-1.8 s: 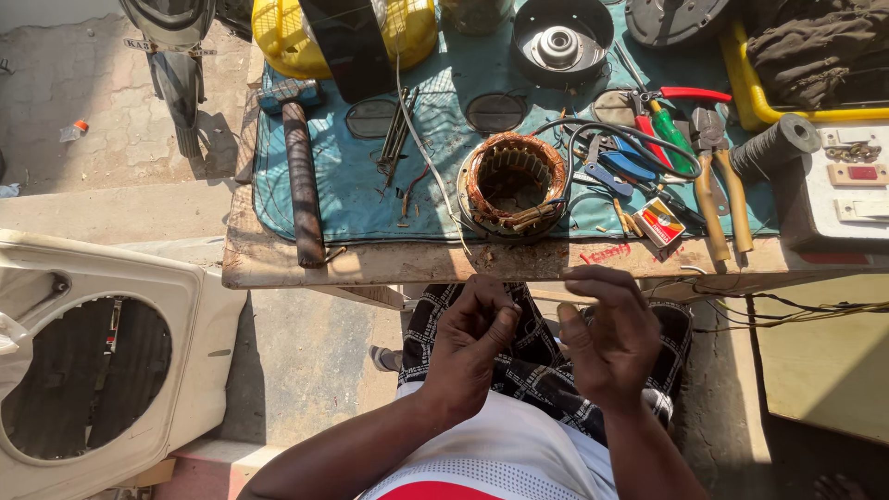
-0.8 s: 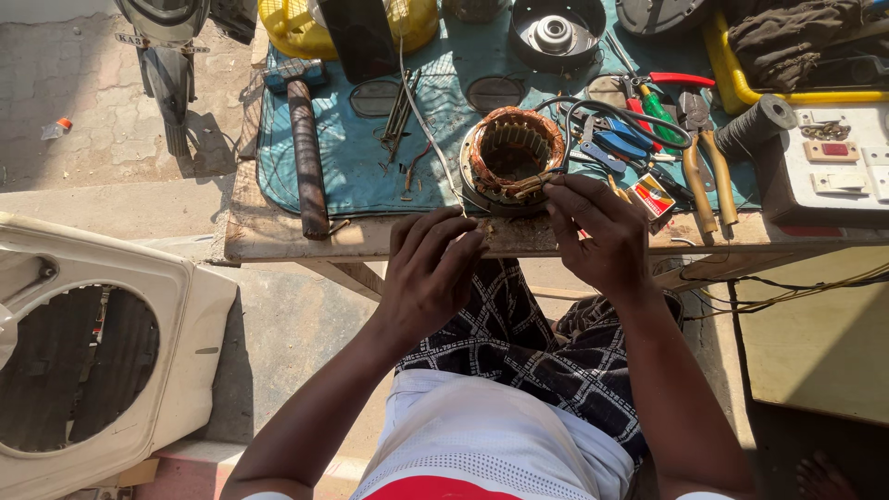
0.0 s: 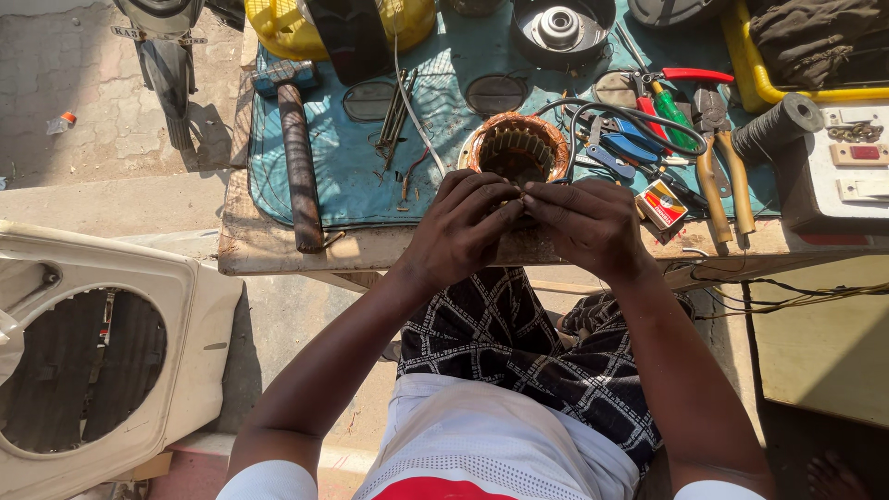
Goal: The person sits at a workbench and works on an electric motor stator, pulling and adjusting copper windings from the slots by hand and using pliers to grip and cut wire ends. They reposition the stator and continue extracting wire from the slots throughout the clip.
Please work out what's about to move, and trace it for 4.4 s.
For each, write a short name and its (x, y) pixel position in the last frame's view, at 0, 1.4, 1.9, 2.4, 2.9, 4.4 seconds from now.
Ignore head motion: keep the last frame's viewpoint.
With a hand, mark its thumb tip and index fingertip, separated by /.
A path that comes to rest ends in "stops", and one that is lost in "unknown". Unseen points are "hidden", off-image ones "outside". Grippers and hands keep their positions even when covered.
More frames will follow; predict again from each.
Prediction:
thin dark binding thread: (522, 197) (543, 225) (527, 219) (522, 206) (517, 200) (549, 181)
left hand: (499, 228)/(520, 200) (511, 210)/(526, 190) (506, 211)/(520, 192) (513, 215)/(521, 193) (499, 176)/(517, 169) (536, 186)/(538, 178)
right hand: (545, 213)/(526, 202) (552, 241)/(558, 229) (532, 225)/(537, 222) (520, 215)/(529, 210) (520, 208)/(529, 206) (566, 176)/(562, 167)

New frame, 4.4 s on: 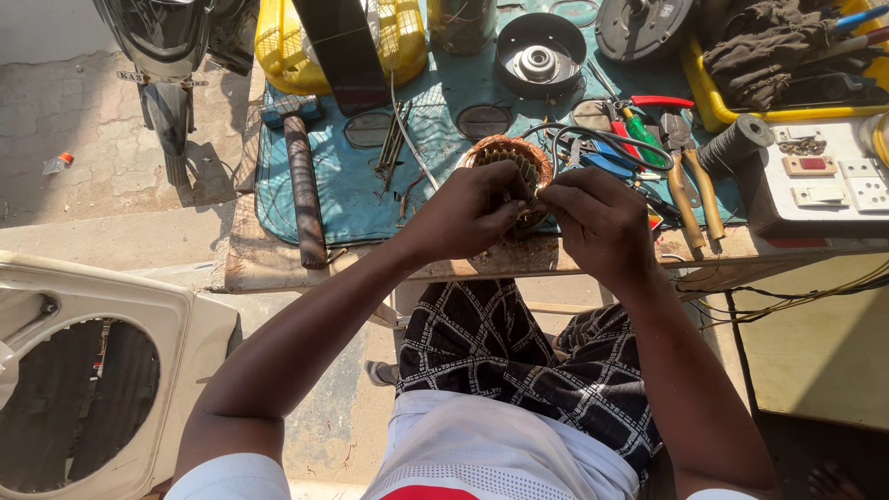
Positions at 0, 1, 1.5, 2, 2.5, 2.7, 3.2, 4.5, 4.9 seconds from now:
thin dark binding thread: (533, 203) (522, 197) (527, 196) (514, 196) (525, 222) (504, 218) (522, 208) (527, 192) (528, 194)
left hand: (522, 207)/(523, 200) (520, 205)/(505, 189) (522, 200)/(521, 191) (515, 241)/(510, 231) (519, 255)/(523, 243) (487, 191)/(495, 206) (501, 193)/(487, 191) (519, 148)/(499, 168) (490, 198)/(486, 182)
right hand: (548, 197)/(544, 189) (555, 211)/(524, 205) (533, 202)/(556, 198) (521, 175)/(538, 159) (533, 216)/(519, 213) (517, 230)/(510, 217) (547, 216)/(530, 214) (558, 210)/(542, 215) (553, 205)/(535, 211)

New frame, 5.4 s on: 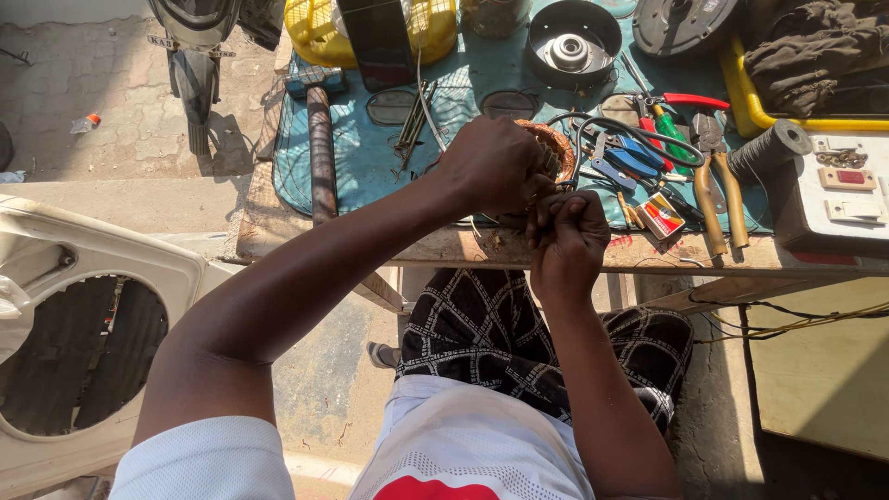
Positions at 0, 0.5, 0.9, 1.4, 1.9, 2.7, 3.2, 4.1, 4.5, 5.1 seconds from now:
copper-wound motor stator: (542, 161) (538, 161) (531, 163) (523, 159) (516, 158) (521, 158) (523, 165) (526, 159) (530, 157) (520, 153)
thin dark binding thread: (553, 193) (553, 188) (545, 193) (549, 182) (539, 174) (540, 188) (541, 191) (532, 196) (536, 191) (545, 178)
left hand: (538, 183)/(521, 178) (544, 180)/(524, 179) (543, 187)/(540, 187) (548, 195)/(548, 193) (522, 208)/(533, 178) (534, 191)/(534, 193) (523, 183)/(521, 184) (528, 177)/(517, 177) (527, 173)/(520, 167) (543, 183)/(547, 185)
right hand: (571, 194)/(558, 213) (572, 191)/(566, 210) (571, 217)/(555, 210) (553, 172)/(552, 165) (541, 171)/(537, 163) (540, 196)/(562, 169) (552, 217)/(556, 201) (544, 211)/(543, 211) (551, 206)/(548, 206) (558, 172)/(550, 169)

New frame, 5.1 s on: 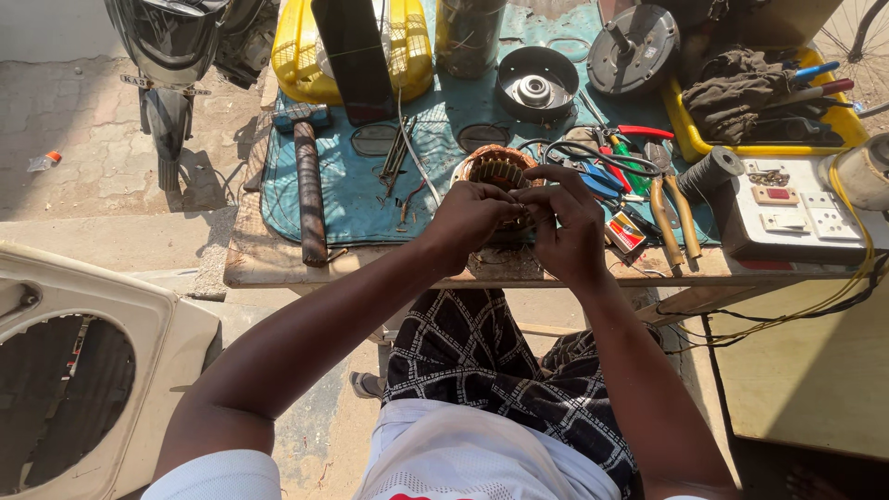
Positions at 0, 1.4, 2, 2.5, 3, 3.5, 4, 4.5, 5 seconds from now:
thin dark binding thread: (520, 204) (523, 217) (518, 213) (515, 218) (525, 220) (520, 219) (507, 247) (534, 231) (552, 296)
left hand: (518, 208)/(522, 211) (502, 213)/(501, 210) (509, 208)/(495, 205) (507, 205)/(491, 208) (520, 200)/(514, 222) (519, 224)/(514, 234) (495, 268)/(501, 241) (511, 238)/(526, 225) (499, 236)/(524, 218)
right hand: (532, 198)/(524, 195) (531, 227)/(536, 208) (540, 219)/(533, 225) (533, 222)/(532, 230) (536, 230)/(535, 228) (531, 220)/(516, 219) (530, 229)/(526, 228) (533, 235)/(554, 228) (642, 145)/(636, 117)

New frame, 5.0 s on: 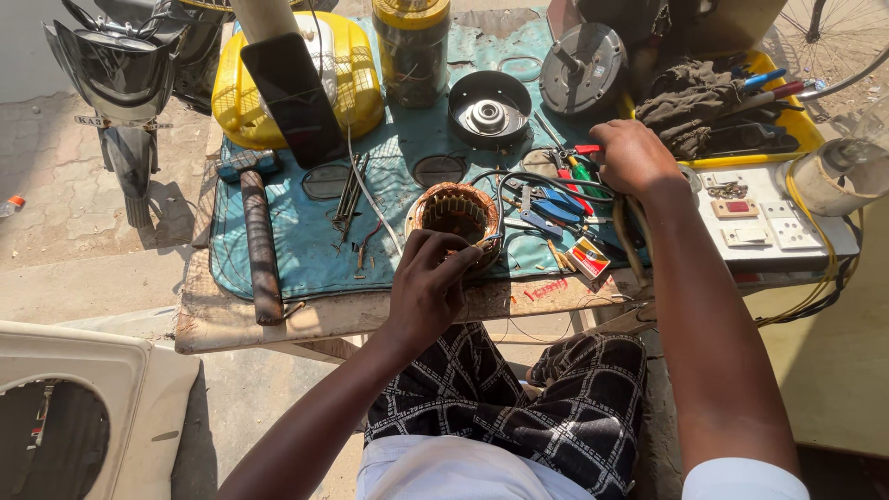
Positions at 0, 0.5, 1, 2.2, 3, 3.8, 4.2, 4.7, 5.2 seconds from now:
red-handled wire cutters: (576, 157) (584, 129) (644, 264) (477, 309) (465, 315) (465, 314) (468, 316) (610, 299) (571, 154)
thin dark binding thread: (514, 325) (528, 334) (535, 335) (558, 325) (548, 335) (546, 333) (547, 329) (525, 326) (507, 336)
left hand: (456, 266)/(479, 247) (464, 266)/(476, 249) (465, 259)/(460, 245) (451, 260)/(442, 247) (447, 259)/(441, 248) (448, 261)/(438, 252) (428, 245)/(415, 240) (422, 331)/(427, 320) (430, 376)/(451, 353)
right hand: (596, 157)/(588, 130) (623, 129)/(618, 111) (642, 263)/(654, 238) (482, 334)/(465, 312) (457, 326)/(440, 311) (465, 302)/(458, 319) (455, 312)/(453, 318) (583, 328)/(587, 275) (547, 162)/(585, 133)

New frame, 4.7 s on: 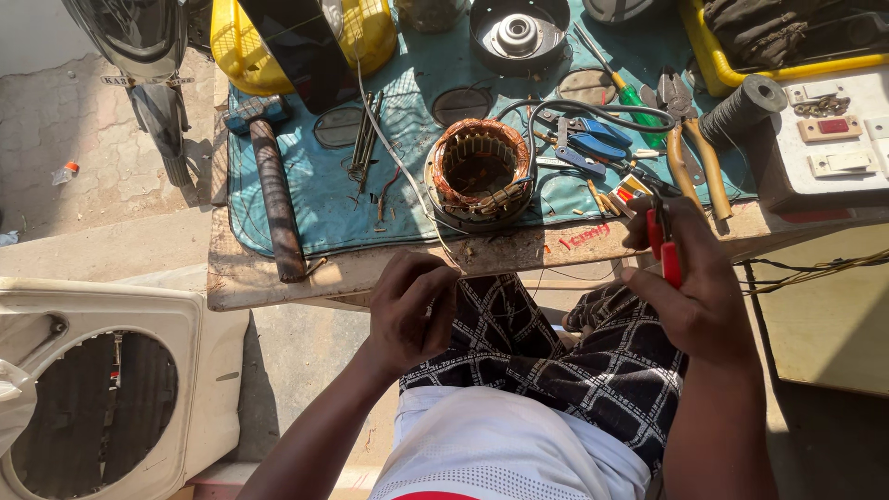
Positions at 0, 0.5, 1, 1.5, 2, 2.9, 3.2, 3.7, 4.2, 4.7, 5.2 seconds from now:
red-handled wire cutters: (663, 243) (618, 75) (617, 92) stops
copper-wound motor stator: (479, 172) (479, 172) (479, 172) (479, 172) (477, 161) (468, 161) (468, 158) (466, 161) (471, 165) (473, 168) (473, 172)
thin dark binding thread: (563, 275) (542, 286) (514, 307) (493, 271) (557, 274) (553, 272) (553, 277) (552, 272) (549, 262) (546, 250) (496, 301)
left hand: (451, 282)/(454, 271) (461, 328)/(481, 305) (485, 339)/(504, 299) (338, 288)/(333, 278) (490, 227)/(485, 197) (484, 215)/(484, 194) (490, 205)/(484, 194) (489, 208)/(485, 200) (499, 221)/(493, 209) (494, 220)/(488, 189) (456, 339)/(486, 305)
right hand: (629, 276)/(636, 217) (591, 87)/(638, 47) (510, 321)/(503, 312) (650, 245)/(648, 222) (532, 190)/(516, 170) (506, 196)/(493, 184) (503, 208)/(491, 183) (504, 196)/(495, 195) (516, 203)/(505, 186) (558, 266)/(584, 247) (505, 340)/(508, 303)

